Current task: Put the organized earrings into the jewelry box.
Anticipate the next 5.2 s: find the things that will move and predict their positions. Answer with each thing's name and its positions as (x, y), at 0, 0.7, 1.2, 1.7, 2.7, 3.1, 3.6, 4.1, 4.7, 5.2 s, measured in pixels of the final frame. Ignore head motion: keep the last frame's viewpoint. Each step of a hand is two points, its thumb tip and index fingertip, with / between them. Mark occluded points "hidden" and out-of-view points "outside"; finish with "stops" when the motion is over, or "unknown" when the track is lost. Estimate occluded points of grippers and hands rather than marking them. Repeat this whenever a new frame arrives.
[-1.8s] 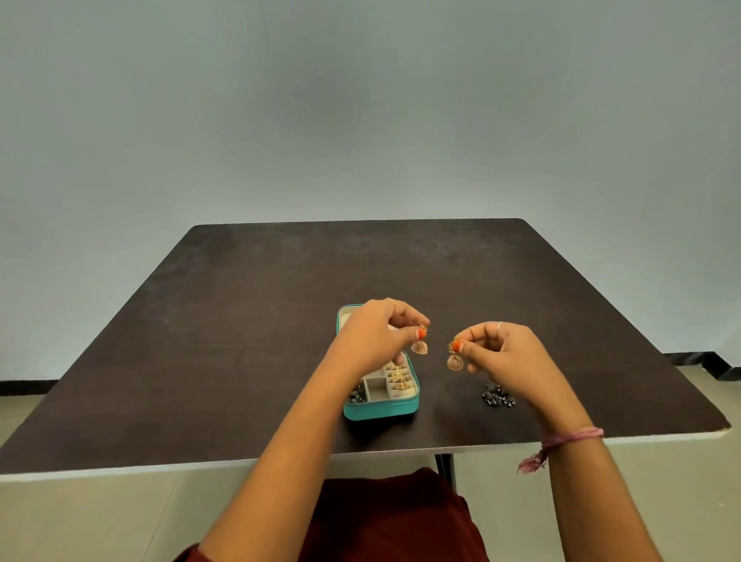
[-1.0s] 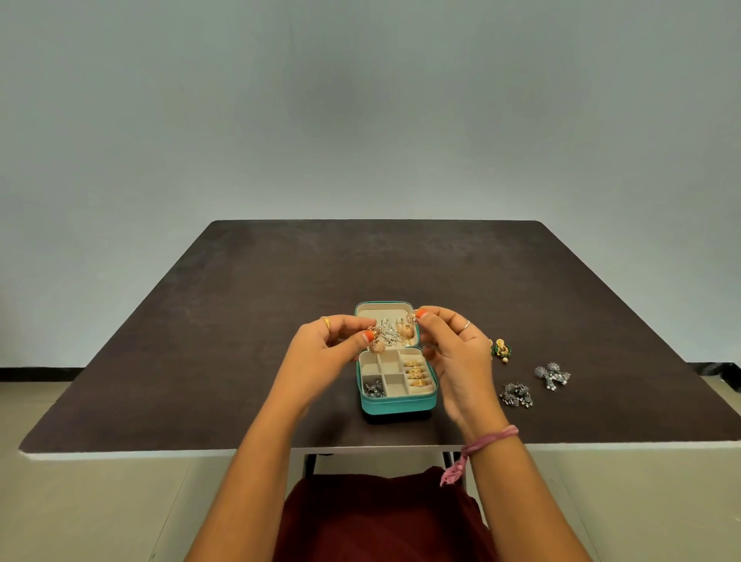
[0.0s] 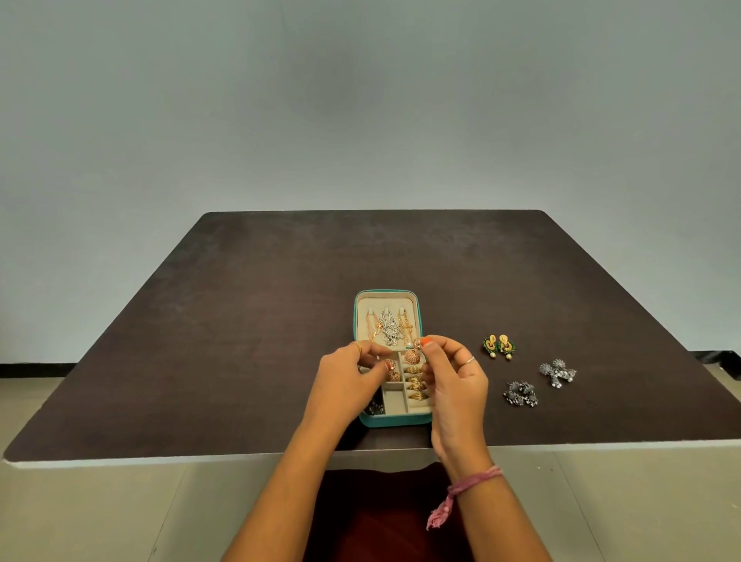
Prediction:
rose-gold bell earring: (412, 353) (404, 361) (387, 357) stops
left hand: (387, 359)/(392, 351) (361, 343)/(369, 333) (360, 358)/(358, 344) (360, 359)/(359, 345) (361, 359)/(358, 343) (360, 358)/(357, 344) (345, 354)/(354, 346) (344, 336)/(353, 334) (452, 317)/(454, 310) (498, 337)/(488, 336)
right hand: (424, 343)/(421, 339) (410, 345)/(411, 335) (400, 342)/(393, 334) (408, 350)/(396, 339) (392, 365)/(382, 356) (402, 372)/(385, 366) (424, 362)/(411, 358) (437, 357)/(427, 353) (518, 327)/(507, 323) (502, 335)/(499, 335)

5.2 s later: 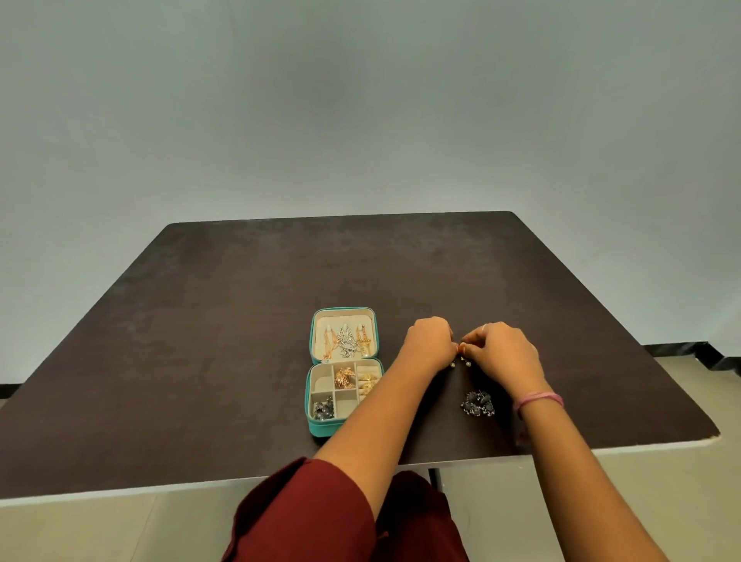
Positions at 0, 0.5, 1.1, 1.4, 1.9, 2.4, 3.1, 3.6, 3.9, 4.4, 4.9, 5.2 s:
green and gold earring: (448, 356) (449, 357) (425, 327) (406, 331) (349, 351) (318, 379) hidden hidden hidden hidden (341, 424) (341, 424)
green and gold earring: (460, 355) (460, 355) (445, 323) (443, 321) (403, 326) (361, 355) (370, 369) (371, 370) (370, 370) (367, 371) (347, 392) (344, 410)
left hand: (456, 345)/(448, 343) (446, 340)/(451, 345) (422, 337)/(435, 310) (386, 348)/(413, 311) (335, 367)/(357, 329) (318, 382)/(324, 360) (348, 397)/(357, 389) (348, 420)/(336, 403) (343, 410)/(341, 402) (347, 395)/(344, 397) (309, 370)/(305, 367) (309, 372)/(312, 369)
right hand: (460, 343)/(459, 342) (459, 342)/(453, 342) (444, 318)/(439, 301) (455, 308)/(437, 300) (410, 319)/(400, 302) (368, 352)/(362, 336) (375, 367)/(373, 348) (376, 368)/(374, 348) (375, 368)/(374, 348) (372, 369)/(370, 349) (353, 387)/(343, 370) (352, 404)/(336, 391)

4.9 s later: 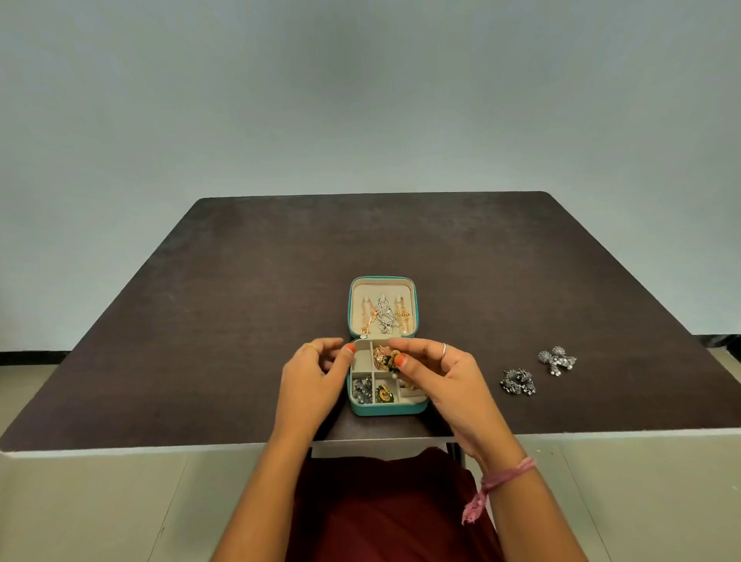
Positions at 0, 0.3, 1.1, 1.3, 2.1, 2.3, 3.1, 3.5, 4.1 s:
green and gold earring: (395, 362) (392, 380) (388, 384) (388, 387) (380, 382) (377, 382) (389, 376) (384, 391) (384, 392)
right hand: (398, 358)/(389, 341) (396, 375)/(382, 362) (392, 370)/(370, 373) (390, 372)/(365, 382) (373, 393)/(368, 362) (368, 385)/(365, 364) (389, 368)/(392, 362) (388, 397)/(388, 394) (381, 395)/(380, 371)

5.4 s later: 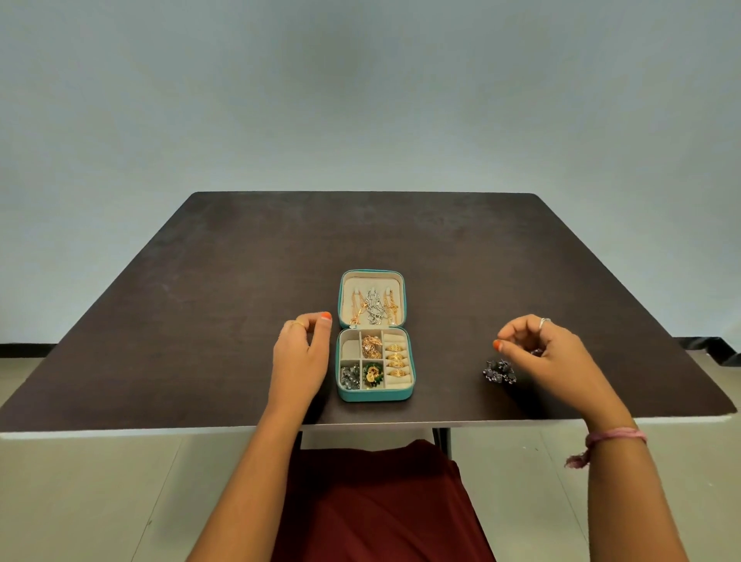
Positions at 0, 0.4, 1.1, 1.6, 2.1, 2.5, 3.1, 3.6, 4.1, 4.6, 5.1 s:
dark oxidized dangling earring: (492, 372) (492, 372) (499, 373) (497, 347) (466, 327) (427, 310) (363, 311) (352, 330) (351, 345) stops
dark oxidized dangling earring: (507, 373) (507, 373) (509, 373) (507, 341) (488, 327) (456, 318) (409, 308) (395, 305) (384, 309) (365, 318) (349, 329)
left hand: (324, 313)/(329, 314) (439, 316)/(450, 311) (495, 351)/(498, 352) (498, 321)/(502, 314) (446, 327)/(475, 295) (423, 300)/(437, 280) (359, 298)/(371, 283) (347, 309)/(354, 305) (350, 322)/(351, 323) (348, 328)/(345, 326) (310, 321)/(311, 316)
right hand: (497, 344)/(500, 341) (513, 354)/(509, 349) (507, 366)/(503, 360) (519, 337)/(514, 333) (506, 313)/(501, 298) (469, 300)/(459, 286) (425, 285)/(405, 277) (429, 265)/(391, 276) (421, 268)/(380, 280) (399, 280)/(364, 294) (378, 288)/(342, 303)

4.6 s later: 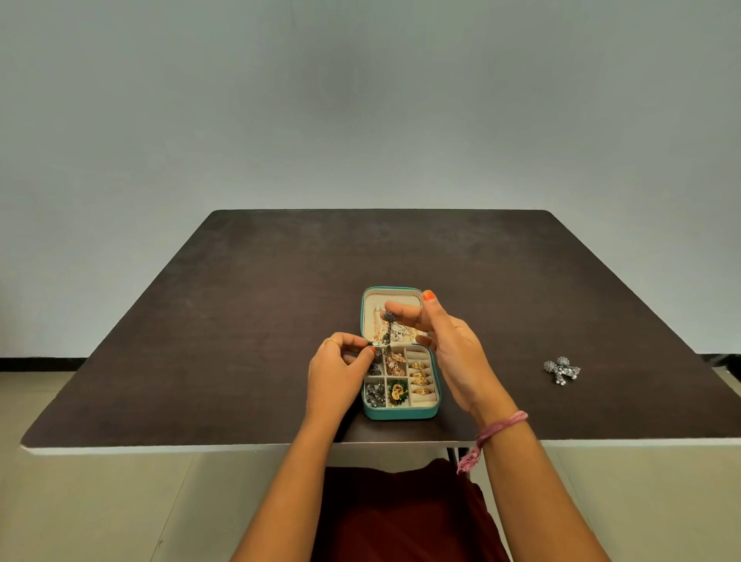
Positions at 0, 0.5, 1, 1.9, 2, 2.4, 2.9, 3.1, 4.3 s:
dark oxidized dangling earring: (388, 336) (372, 346) (374, 357) stops
silver dangling earring: (568, 367) (568, 367) (568, 367) (568, 367) (568, 367) (568, 367) (568, 367) (568, 367) (580, 348)
left hand: (370, 345)/(367, 343) (333, 339)/(334, 333) (332, 339)/(331, 332) (331, 339)/(331, 333) (328, 339)/(328, 332) (360, 315)/(360, 308) (503, 332)/(505, 326) (519, 359)/(525, 353) (535, 349)/(536, 352)
right hand: (424, 298)/(388, 312) (403, 307)/(367, 321) (388, 314)/(360, 338) (416, 314)/(389, 333) (431, 313)/(401, 328) (490, 319)/(472, 317) (597, 338)/(584, 329) (591, 348)/(585, 340) (587, 336)/(581, 332)

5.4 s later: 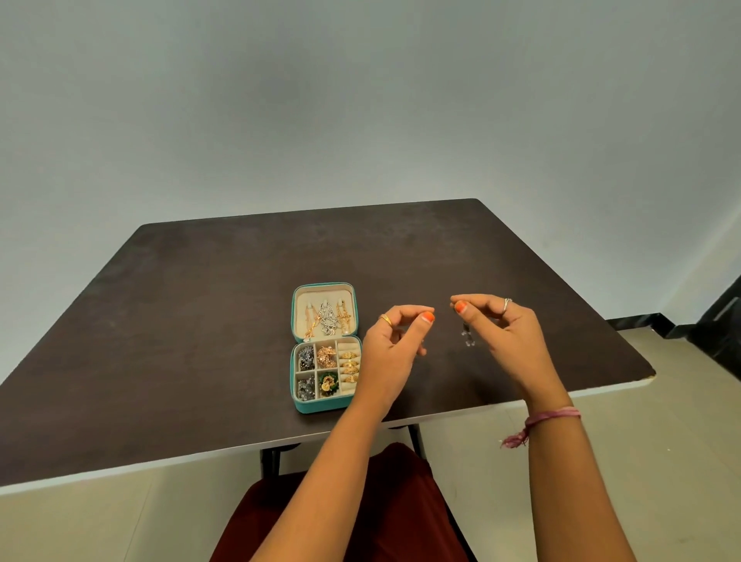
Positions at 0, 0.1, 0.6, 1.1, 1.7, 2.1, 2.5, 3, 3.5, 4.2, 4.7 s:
silver dangling earring: (432, 321) (428, 320) (399, 301) (368, 307) (354, 314) (320, 312) (301, 325) (299, 346) (301, 355) stops
silver dangling earring: (465, 327) (456, 320) (421, 315) (384, 327) (374, 319) (352, 316) (329, 309) (317, 313) (310, 325) (291, 344) (294, 350)
left hand: (425, 316)/(432, 311) (419, 312)/(426, 307) (417, 303)/(407, 285) (385, 295)/(380, 279) (364, 291)/(367, 280) (324, 295)/(331, 287) (298, 314)/(307, 305) (294, 334)/(298, 326) (293, 342)/(294, 343) (287, 347)/(290, 341) (286, 350)/(291, 344)
right hand: (461, 306)/(451, 297) (459, 303)/(451, 293) (439, 293)/(425, 290) (400, 308)/(384, 291) (383, 306)/(374, 286) (364, 308)/(354, 293) (365, 282)/(332, 291) (356, 283)/(321, 298) (343, 297)/(314, 313) (318, 308)/(292, 325) (294, 326)/(286, 344)

